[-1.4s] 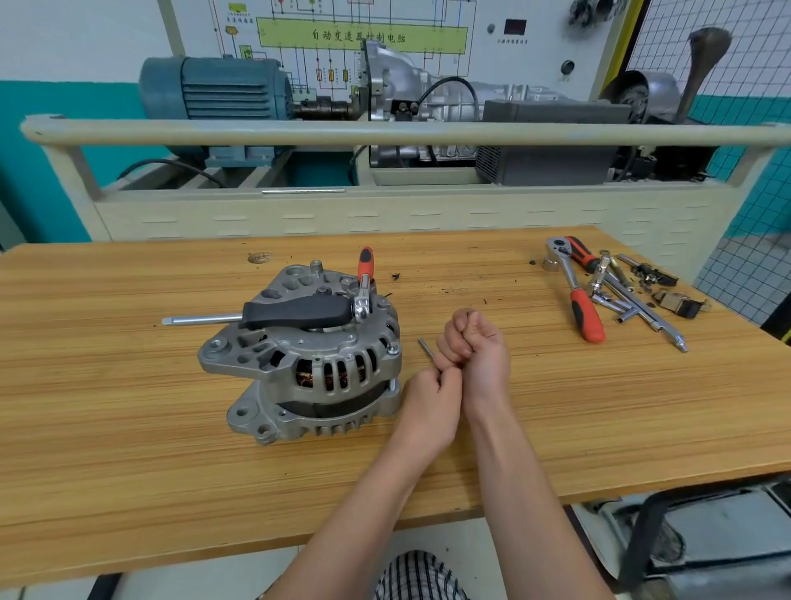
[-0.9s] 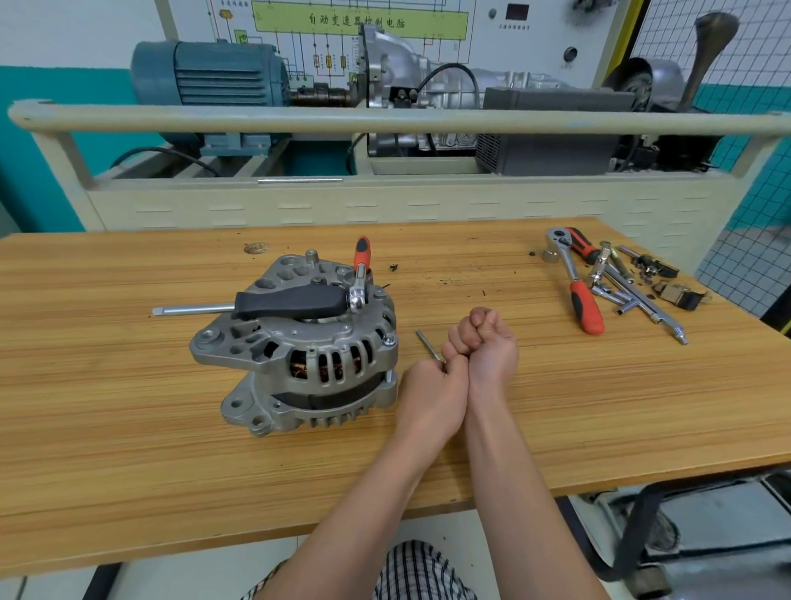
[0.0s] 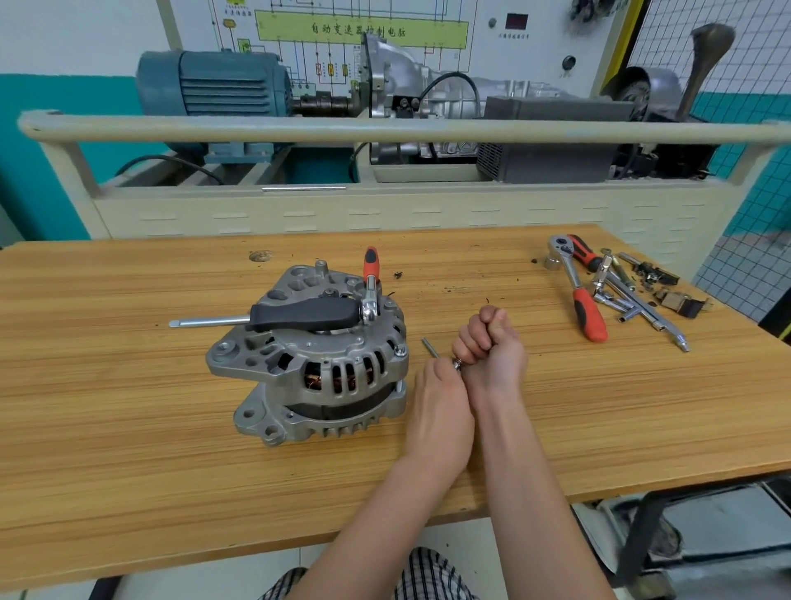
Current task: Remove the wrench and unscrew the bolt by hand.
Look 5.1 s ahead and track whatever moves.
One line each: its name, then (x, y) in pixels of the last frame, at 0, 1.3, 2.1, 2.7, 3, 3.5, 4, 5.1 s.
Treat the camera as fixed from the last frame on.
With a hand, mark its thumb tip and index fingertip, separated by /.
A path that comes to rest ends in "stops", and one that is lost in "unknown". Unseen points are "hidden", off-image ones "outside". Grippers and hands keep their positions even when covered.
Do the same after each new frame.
silver alternator: (321, 361) (321, 361) (321, 361) (321, 361) (321, 361) (321, 361) (309, 380) (316, 370)
long steel bolt: hidden (478, 284) (226, 335) (254, 351) (254, 355) (245, 399) (251, 386) (266, 358)
small chrome socket: (457, 364) (444, 312) (202, 277) (243, 315) (261, 331) (255, 333) (260, 338) (270, 334)
left hand: (451, 372)/(454, 370) (466, 314)/(470, 334) (210, 276)/(224, 285) (270, 334)/(294, 313) (262, 357)/(274, 313) (254, 379)/(191, 329) (281, 388)/(291, 354) (268, 380)/(279, 395)
right hand: (492, 306)/(482, 320) (528, 217)/(506, 238) (398, 255)/(370, 245) (310, 289)/(279, 281) (273, 332)/(254, 322) (220, 343)/(226, 328) (237, 345)/(225, 327) (287, 330)/(281, 296)

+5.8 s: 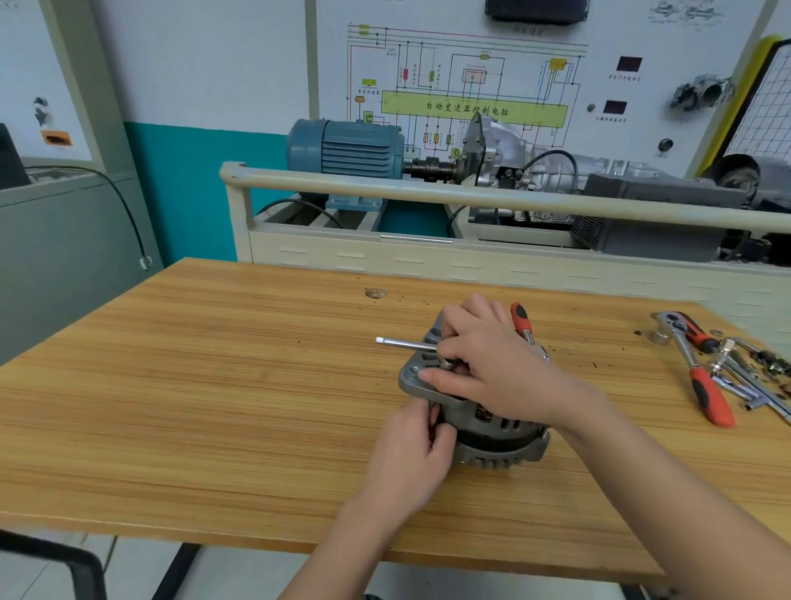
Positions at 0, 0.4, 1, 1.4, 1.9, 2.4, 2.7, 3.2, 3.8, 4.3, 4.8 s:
silver alternator: (480, 408) (482, 416) (502, 412) stops
long steel bolt: hidden hidden (459, 343) (497, 314) (510, 318) (524, 322) (523, 295) hidden hidden (513, 300) hidden
small chrome socket: hidden hidden (497, 293) (520, 289) hidden hidden hidden hidden hidden (533, 287) hidden
left hand: (445, 419)/(439, 432) (444, 416)/(444, 433) (443, 395)/(396, 334) (505, 314)/(510, 332) (533, 335)/(514, 358) (543, 333)/(530, 344) (532, 296)/(516, 301) (525, 312)/(510, 336) (524, 319)/(513, 337) (523, 301)/(505, 319) (520, 324)/(508, 341)
right hand: (413, 372)/(462, 378) (418, 365)/(459, 382) (462, 290)/(498, 320) (539, 239)/(515, 269) (575, 231)/(606, 286) (574, 213)/(588, 260) (598, 221)/(583, 240) (577, 228)/(582, 257) (568, 206)/(583, 259) (564, 226)/(566, 251) (564, 238)/(600, 271)

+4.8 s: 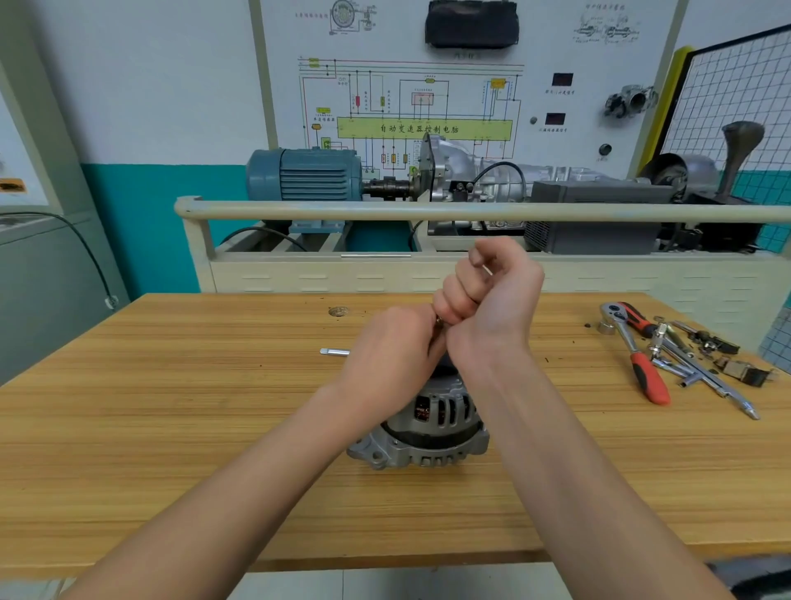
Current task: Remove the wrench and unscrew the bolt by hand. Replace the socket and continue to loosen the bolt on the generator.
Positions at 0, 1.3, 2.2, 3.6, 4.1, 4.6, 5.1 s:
red ratchet wrench with black-handled extension: (336, 353) (336, 353) (400, 333) (399, 351) (394, 346) (483, 366) (501, 386)
long steel bolt: hidden (436, 288) (290, 336) hidden (318, 338) (334, 344) (380, 267)
small chrome socket: hidden (485, 264) (306, 332) (330, 347) (342, 341) (356, 347) (415, 297)
left hand: (444, 326)/(433, 343) (410, 286)/(420, 282) (291, 340)/(291, 350) (329, 356)/(316, 349) (347, 349)/(330, 341) (352, 351)/(337, 349) (385, 270)/(394, 268)
right hand: (465, 247)/(493, 273) (455, 271)/(455, 279) (371, 337)/(373, 322) (375, 350)/(379, 361) (383, 354)/(389, 365) (348, 353)/(349, 361) (409, 301)/(404, 318)

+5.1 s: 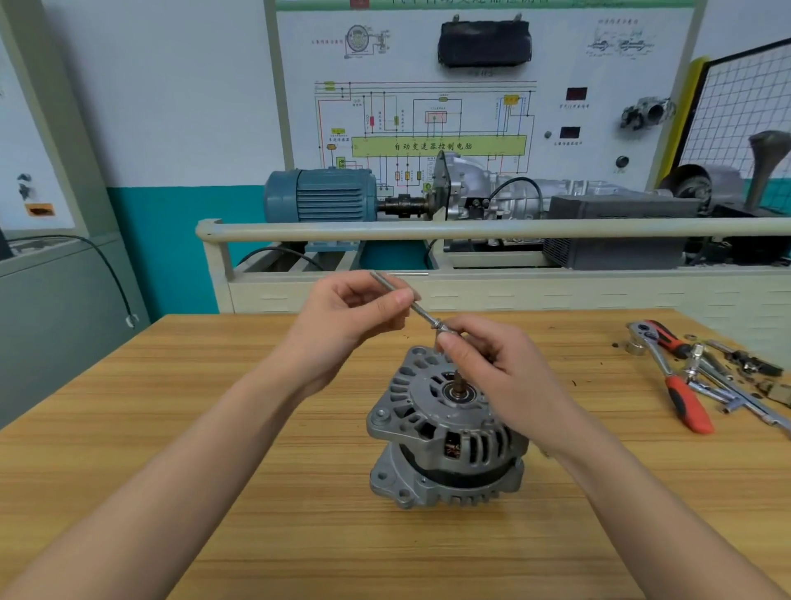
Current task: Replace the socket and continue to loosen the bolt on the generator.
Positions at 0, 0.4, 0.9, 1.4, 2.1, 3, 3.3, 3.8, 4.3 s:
red ratchet wrench with black-handled extension: (540, 429) (558, 451) (574, 478) (589, 488) (640, 398) (637, 393) (643, 402) (651, 412) (649, 415)
long steel bolt: (405, 299) (448, 270) (481, 290) (422, 345) (442, 364) stops
small chrome socket: (442, 330) (473, 308) (498, 325) (456, 361) (455, 366) (458, 366) stops
left hand: (411, 303)/(420, 301) (455, 281)/(469, 285) (465, 404)/(445, 357) (455, 393)/(401, 320) (435, 362)/(434, 369) (441, 362)/(432, 372) (442, 363)/(436, 369) (425, 365)/(426, 367) (452, 365)/(438, 370)
right hand: (436, 334)/(431, 353) (469, 311)/(450, 324) (494, 326)/(502, 340) (455, 358)/(458, 366) (457, 361)/(466, 373) (460, 358)/(466, 374) (464, 359)/(462, 372) (467, 360)/(466, 373) (455, 364)/(469, 367)

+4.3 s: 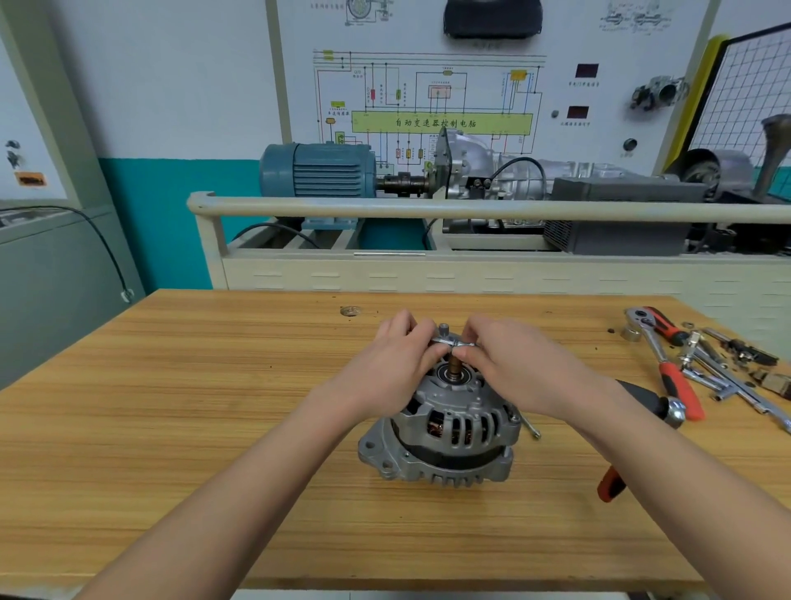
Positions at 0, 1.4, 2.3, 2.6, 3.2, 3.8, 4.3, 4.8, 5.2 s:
red ratchet wrench with black-handled extension: (643, 398) (678, 429) (670, 394) (676, 397) (756, 424) (641, 395) (684, 307) (541, 302) (504, 308)
long steel bolt: (436, 340) (471, 335) (467, 360) (471, 363) (476, 356) (486, 333) (562, 295) (471, 306) (442, 320)
small chrome socket: (456, 344) (493, 347) (481, 363) (486, 365) (567, 391) (551, 271) (659, 134) (599, 145) (559, 145)
left hand: (444, 344)/(430, 349) (450, 347)/(468, 312) (472, 368)/(474, 352) (472, 365)/(480, 349) (468, 358)/(483, 346) (483, 330)/(483, 336) (589, 298)/(568, 326) (495, 343)/(471, 329) (464, 344)/(435, 338)
right hand: (448, 343)/(462, 346) (491, 343)/(501, 357) (483, 357)/(486, 369) (488, 359)/(490, 371) (558, 376)/(556, 385) (552, 275)/(554, 286) (654, 132)/(639, 134) (589, 129)/(570, 202) (545, 157)/(539, 235)

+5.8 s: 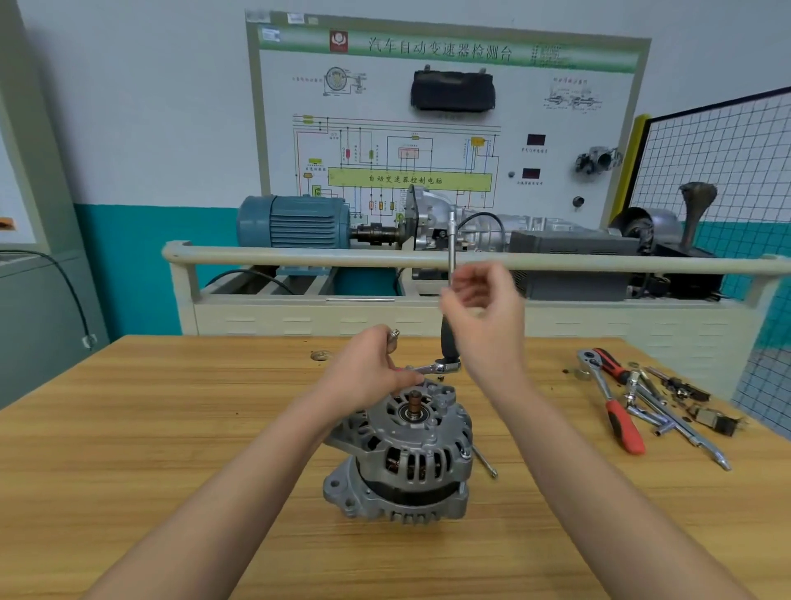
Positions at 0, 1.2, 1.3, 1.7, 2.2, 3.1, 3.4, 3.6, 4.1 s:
red ratchet wrench with black-handled extension: (450, 334) (442, 320) (445, 319) (443, 293) (463, 275) (463, 303) (460, 306) (462, 307) (463, 313)
long steel bolt: (392, 338) (489, 447) (489, 448) (485, 456) stops
small chrome socket: (452, 215) (433, 217) (429, 216) (394, 233) (466, 375) (451, 454) stops
left hand: (426, 376)/(400, 355) (418, 370)/(404, 366) (422, 368)/(407, 364) (433, 345)/(421, 352) (419, 268)/(440, 292) (433, 404)/(434, 392) (433, 406)/(431, 392) (433, 406)/(430, 392) (429, 399)/(423, 395)
right hand: (436, 291)/(445, 274) (493, 452)/(498, 449) (490, 456)/(497, 450) (484, 361)/(487, 338) (424, 267)/(431, 286) (422, 292)/(449, 326) (419, 298)/(445, 331) (421, 297)/(450, 330) (426, 298)/(454, 338)

